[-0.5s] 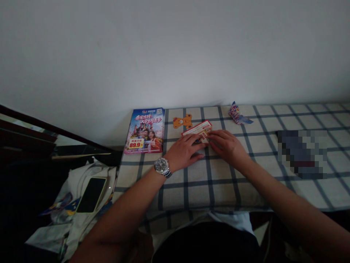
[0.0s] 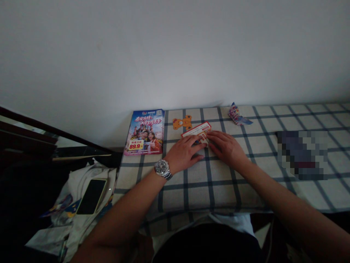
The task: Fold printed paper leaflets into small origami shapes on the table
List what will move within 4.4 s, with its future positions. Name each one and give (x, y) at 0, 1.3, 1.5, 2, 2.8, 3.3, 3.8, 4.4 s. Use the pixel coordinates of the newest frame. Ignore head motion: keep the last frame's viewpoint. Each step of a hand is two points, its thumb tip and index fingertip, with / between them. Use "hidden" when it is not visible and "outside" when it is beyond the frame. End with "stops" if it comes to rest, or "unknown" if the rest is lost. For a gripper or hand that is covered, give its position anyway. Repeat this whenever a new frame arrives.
folded printed paper leaflet: (198, 134) (198, 133) (197, 133) (197, 134) (203, 148) stops
right hand: (211, 145)/(204, 137) (211, 144)/(207, 136) (210, 149)/(203, 141) (209, 153)/(203, 141) (211, 148)/(205, 140) (210, 138)/(208, 136) (207, 133)/(207, 134) (208, 138)/(208, 138)

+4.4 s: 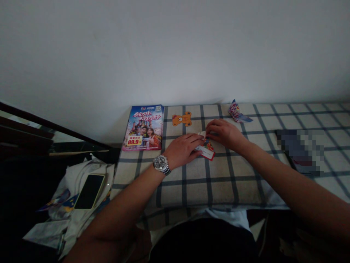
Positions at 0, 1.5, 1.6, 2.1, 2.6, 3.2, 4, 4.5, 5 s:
folded printed paper leaflet: (203, 147) (201, 141) stops
left hand: (202, 153)/(206, 145) (200, 148)/(204, 138) (200, 148)/(203, 136) (198, 148)/(202, 136) (197, 149)/(201, 137) (196, 149)/(201, 138) (197, 151)/(199, 143) (197, 148)/(196, 145) (195, 142)/(197, 139)
right hand: (207, 135)/(207, 135) (214, 147)/(207, 138) (212, 146)/(205, 138) (204, 144)/(200, 139) (203, 149)/(200, 138) (204, 148)/(200, 138) (207, 146)/(201, 141) stops

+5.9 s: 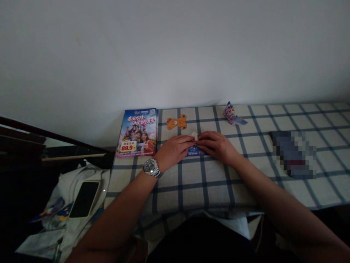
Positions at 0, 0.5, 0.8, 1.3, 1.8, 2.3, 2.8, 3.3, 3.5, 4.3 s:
left hand: (189, 148)/(196, 144) (190, 149)/(196, 144) (189, 149)/(197, 143) (191, 150)/(197, 144) (196, 154)/(199, 151) (195, 153)/(198, 150) (195, 153)/(198, 150) stops

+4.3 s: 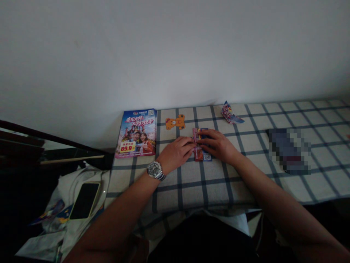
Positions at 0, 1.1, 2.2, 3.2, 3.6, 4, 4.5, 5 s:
left hand: (193, 150)/(197, 147) (197, 146)/(196, 145) (199, 149)/(197, 144) (200, 149)/(198, 145) (199, 150)/(198, 145) (200, 149)/(197, 146) (200, 149)/(198, 145) (198, 147)/(197, 144)
right hand: (202, 147)/(197, 143) (201, 146)/(198, 143) (202, 145)/(198, 143) (203, 141)/(202, 141) (202, 136)/(201, 137) (202, 128)/(202, 130) (203, 126)/(202, 126) (201, 139)/(200, 139)

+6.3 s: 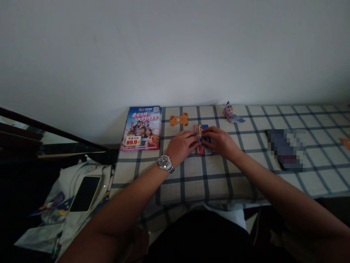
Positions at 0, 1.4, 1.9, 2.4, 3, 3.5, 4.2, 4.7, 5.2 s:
folded printed paper leaflet: (200, 140) (200, 139) (201, 139) (201, 139) (200, 140) (199, 140) (198, 140) (193, 135) (192, 134)
left hand: (199, 144)/(199, 140) (198, 144)/(199, 140) (200, 144)/(199, 141) (199, 144)/(198, 141) (199, 144)/(199, 141) (198, 144)/(198, 141) (197, 142)/(197, 140) (194, 145)/(193, 131) (192, 141)/(193, 133)
right hand: (203, 142)/(201, 138) (206, 156)/(202, 151) (210, 164)/(204, 157) (211, 164)/(204, 159) (205, 142)/(198, 130) (201, 141)/(198, 133) (202, 140)/(198, 132) (204, 139)/(200, 135) (202, 144)/(199, 136)

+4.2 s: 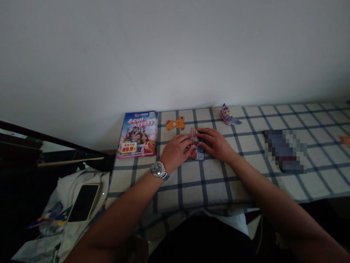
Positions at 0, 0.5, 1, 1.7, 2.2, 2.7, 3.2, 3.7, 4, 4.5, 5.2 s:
folded printed paper leaflet: (195, 144) (190, 139) (189, 137) (193, 136) stops
left hand: (194, 146)/(194, 143) (192, 149)/(189, 135) (189, 145)/(190, 136) (187, 146)/(188, 139) (183, 138)/(182, 136) (183, 137)/(181, 134) (185, 139)/(186, 134) (194, 151)/(197, 147) (193, 151)/(197, 148) (193, 152)/(195, 149) (192, 149)/(195, 145)
right hand: (199, 144)/(195, 135) (201, 143)/(197, 139) (200, 148)/(196, 139) (206, 138)/(203, 136) (208, 137)/(207, 135) (205, 139)/(204, 130) (203, 139)/(201, 132) (203, 139)/(200, 133) (204, 138)/(201, 135) (202, 141)/(196, 136) (201, 143)/(197, 140)

